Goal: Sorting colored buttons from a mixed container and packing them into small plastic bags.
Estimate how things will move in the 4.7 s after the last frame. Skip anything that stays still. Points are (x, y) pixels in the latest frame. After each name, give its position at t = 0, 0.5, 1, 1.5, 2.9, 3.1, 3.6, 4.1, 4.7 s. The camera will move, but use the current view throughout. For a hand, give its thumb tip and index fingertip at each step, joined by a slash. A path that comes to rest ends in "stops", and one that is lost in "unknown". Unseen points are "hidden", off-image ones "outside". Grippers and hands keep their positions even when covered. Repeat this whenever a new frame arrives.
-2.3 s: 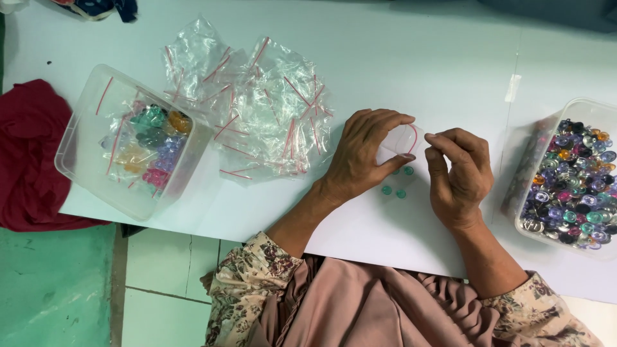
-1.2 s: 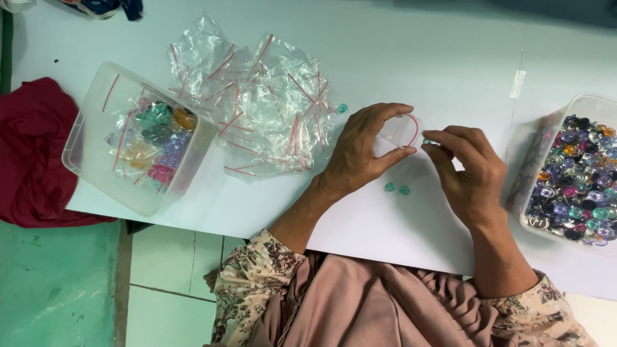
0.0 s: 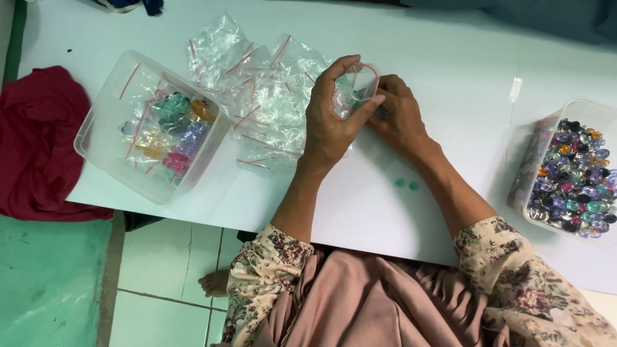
small clear zip bag with red seal: (355, 89) (387, 105) (404, 117) (403, 117) (397, 118) (422, 106) (421, 102) (427, 110) (439, 108)
left hand: (378, 98)/(354, 60) (406, 119)/(392, 77) (415, 133)/(413, 92) (413, 132)/(412, 93) (420, 136)/(390, 90) (416, 121)/(397, 84) (410, 125)/(408, 97) (414, 135)/(414, 99) (415, 128)/(413, 117)
right hand: (362, 109)/(364, 103) (405, 110)/(409, 102) (433, 121)/(438, 105) (406, 185)/(404, 168) (397, 136)/(403, 112) (423, 116)/(419, 112) (419, 117)/(417, 107) (411, 120)/(411, 111) (426, 109)/(424, 117)

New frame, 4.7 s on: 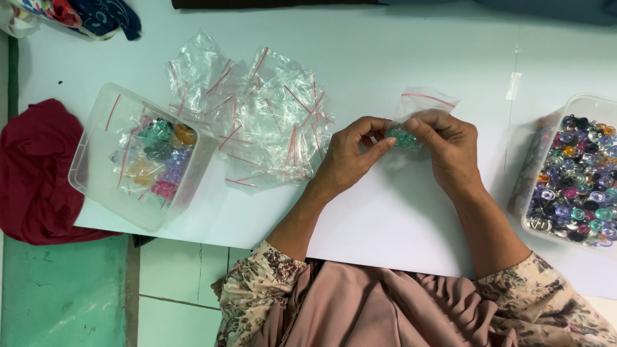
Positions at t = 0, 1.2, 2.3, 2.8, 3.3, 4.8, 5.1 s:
small clear zip bag with red seal: (419, 118) (406, 122) (414, 113) (399, 111) (396, 120) (405, 127) (410, 124)
left hand: (395, 141)/(393, 128) (395, 135)/(391, 133) (395, 133)/(393, 128) (397, 138)/(392, 125) (398, 141)/(395, 134) (395, 135)/(390, 122) (387, 128)/(384, 117)

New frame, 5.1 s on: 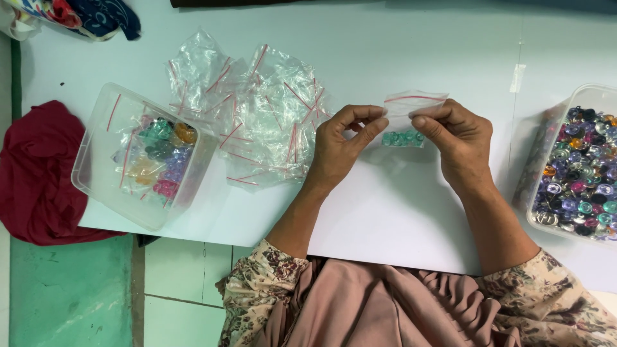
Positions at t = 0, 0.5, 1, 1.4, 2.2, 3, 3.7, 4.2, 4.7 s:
small clear zip bag with red seal: (409, 120) (395, 126) (395, 126) (392, 124) (396, 124) (395, 130) (398, 135) (399, 135) (395, 127)
left hand: (386, 123)/(382, 113) (391, 128)/(386, 121) (388, 128)/(383, 129) (388, 126)/(383, 128) (391, 131)/(386, 129) (402, 142)/(397, 119) (388, 131)/(386, 130) (383, 128)/(383, 129) (399, 137)/(394, 127)
right hand: (414, 118)/(416, 118) (399, 129)/(401, 127) (385, 141)/(389, 139) (385, 146)/(388, 141) (396, 132)/(401, 133) (411, 126)/(409, 123) (413, 128)/(409, 127) (382, 146)/(381, 140) (374, 142)/(375, 147)

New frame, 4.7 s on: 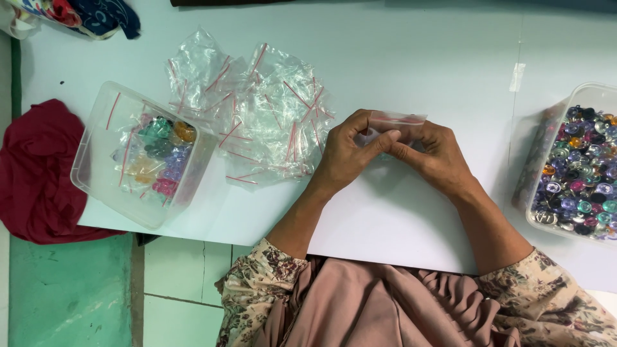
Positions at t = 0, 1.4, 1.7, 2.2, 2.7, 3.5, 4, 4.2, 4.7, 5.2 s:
small clear zip bag with red seal: (395, 126) (296, 144) (170, 183) (148, 193) stops
left hand: (400, 137)/(395, 126) (250, 174)/(255, 157) (108, 224)/(104, 221) (85, 217)/(18, 227) (287, 193)/(285, 186) (526, 182)/(566, 191) (579, 131)/outside (592, 132)/(615, 128) (559, 164)/(570, 155) (509, 148)/(517, 134)
right hand: (374, 141)/(375, 146) (291, 171)/(291, 148) (153, 214)/(140, 185) (153, 208)/(125, 194) (327, 220)/(317, 207) (585, 223)/(616, 177) outside outside (598, 172)/(605, 154) (532, 146)/(534, 127)

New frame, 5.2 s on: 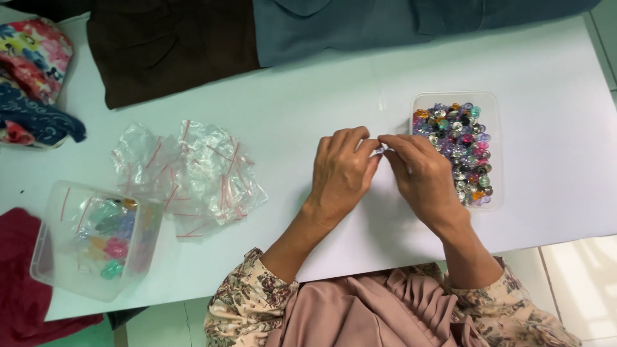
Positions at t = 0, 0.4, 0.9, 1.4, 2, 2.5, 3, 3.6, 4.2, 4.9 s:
purple button: (378, 150) (320, 147) stops
purple button: (385, 147) (328, 142) stops
purple button: hidden hidden hidden hidden hidden (397, 172) (325, 164) stops
purple button: hidden hidden hidden hidden hidden (417, 171) (337, 160) (335, 156) stops
left hand: (377, 158)/(375, 147) (321, 151)/(319, 146) (326, 151)/(325, 141) (410, 169)/(409, 169) (414, 172)/(413, 171) (393, 175)/(390, 171) (323, 166)/(320, 164) (336, 171)/(335, 163) (411, 180)/(412, 176) (397, 181)/(394, 173)
right hand: (391, 152)/(382, 139) (333, 142)/(323, 133) (340, 155)/(331, 142) (439, 172)/(438, 161) (438, 173)/(437, 164) (424, 172)/(416, 164) (340, 163)/(332, 151) (349, 180)/(341, 167) (430, 187)/(429, 178) (431, 184)/(433, 171)

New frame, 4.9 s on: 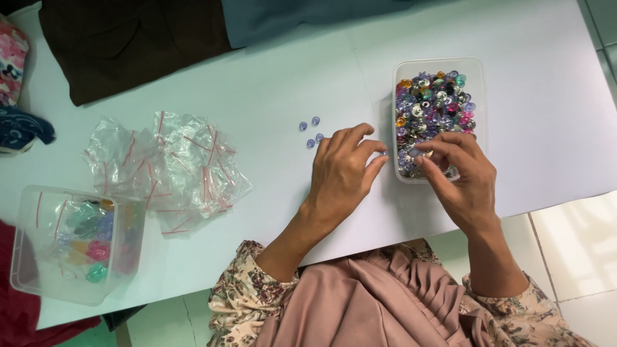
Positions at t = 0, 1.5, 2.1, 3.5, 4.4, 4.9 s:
purple button: (385, 153) hidden (312, 159) stops
purple button: (415, 152) hidden (324, 158) stops
purple button: hidden hidden hidden (302, 188) (313, 181) (320, 177)
left hand: (383, 158)/(379, 149) (345, 159)/(342, 153) (392, 135)/(392, 130) (309, 186)/(308, 180) (323, 180)/(326, 172) (399, 158)/(398, 156)
right hand: (419, 158)/(420, 144) (365, 194)/(359, 186) (426, 147)/(424, 141) (330, 178)/(324, 177) (339, 195)/(331, 195) (428, 140)/(427, 127)

